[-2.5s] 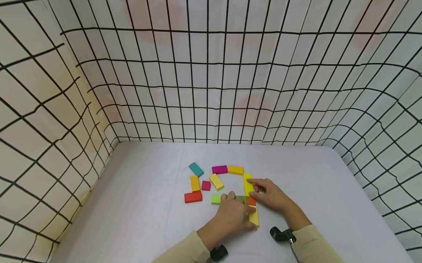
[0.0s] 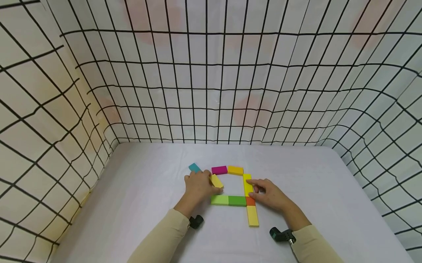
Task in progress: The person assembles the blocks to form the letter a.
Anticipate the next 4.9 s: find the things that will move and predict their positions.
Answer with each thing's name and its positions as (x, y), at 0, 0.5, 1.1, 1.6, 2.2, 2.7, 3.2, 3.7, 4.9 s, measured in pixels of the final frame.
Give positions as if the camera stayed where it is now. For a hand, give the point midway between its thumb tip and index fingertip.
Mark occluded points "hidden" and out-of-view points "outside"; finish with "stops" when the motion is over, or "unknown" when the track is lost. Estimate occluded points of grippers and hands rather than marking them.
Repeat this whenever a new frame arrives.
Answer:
pale yellow rectangular block: (217, 181) (216, 182) (214, 182) (213, 190) (206, 210) stops
left hand: (219, 184) (218, 184) (217, 183) (216, 191) (209, 211) (210, 213) (210, 213) (209, 213) (211, 210)

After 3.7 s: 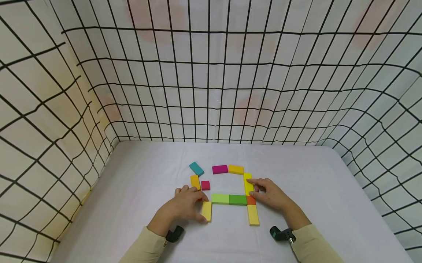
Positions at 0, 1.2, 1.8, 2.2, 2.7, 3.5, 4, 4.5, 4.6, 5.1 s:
small pink square block: (205, 186) (205, 186) (205, 186) (205, 186) (206, 185) (217, 191) (228, 207) (241, 228) (244, 232) (249, 232)
right hand: (251, 187) (252, 183) (217, 182) (211, 186) (212, 186) (223, 193) (233, 210) (246, 232) (249, 235) (254, 237)

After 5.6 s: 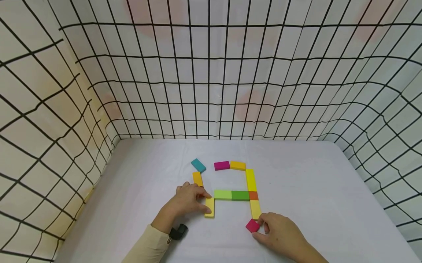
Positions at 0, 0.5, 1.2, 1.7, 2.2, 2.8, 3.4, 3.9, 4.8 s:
red rectangular block: hidden hidden hidden hidden (197, 193) (197, 193) (205, 202) (217, 225) (217, 231)
left hand: (214, 204) (214, 204) (215, 205) (215, 204) (200, 195) (196, 195) (206, 202) (218, 223) (221, 226)
right hand: (259, 232) (261, 210) (254, 185) stops

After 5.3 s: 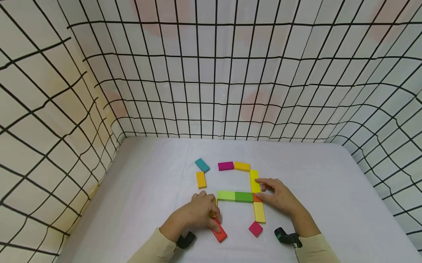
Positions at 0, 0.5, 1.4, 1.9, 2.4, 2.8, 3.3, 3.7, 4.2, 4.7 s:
left hand: (223, 227) (223, 226) (224, 218) (214, 205) (217, 207) (224, 225) (216, 195) (203, 178) (199, 184) (199, 188)

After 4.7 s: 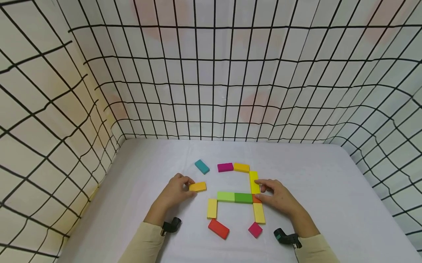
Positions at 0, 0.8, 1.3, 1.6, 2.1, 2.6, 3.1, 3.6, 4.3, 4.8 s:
orange-yellow rectangular block: (198, 187) (209, 190) (226, 204) (232, 211) (242, 232) (239, 239) (240, 235) stops
left hand: (198, 189) (210, 193) (225, 205) (232, 212) (241, 233) (240, 240) (241, 237) (240, 236) (227, 231) (226, 232)

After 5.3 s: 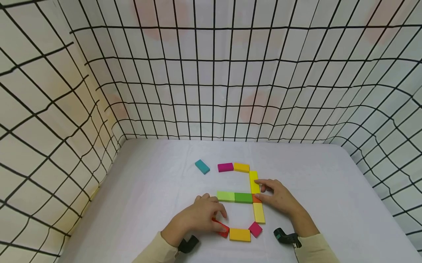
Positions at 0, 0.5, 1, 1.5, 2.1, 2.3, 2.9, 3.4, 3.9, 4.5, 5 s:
teal rectangular block: (202, 167) (202, 167) (202, 167) (202, 167) (202, 167) (202, 167) (202, 167) (202, 167) (201, 166) (205, 168) (213, 173)
left hand: (229, 224) (214, 201) (206, 192) (205, 191) (213, 203) stops
right hand: (257, 188) (257, 188) (257, 188) (257, 188) (257, 188) (257, 187) (223, 177) (210, 172) (210, 172) (214, 172) (222, 178)

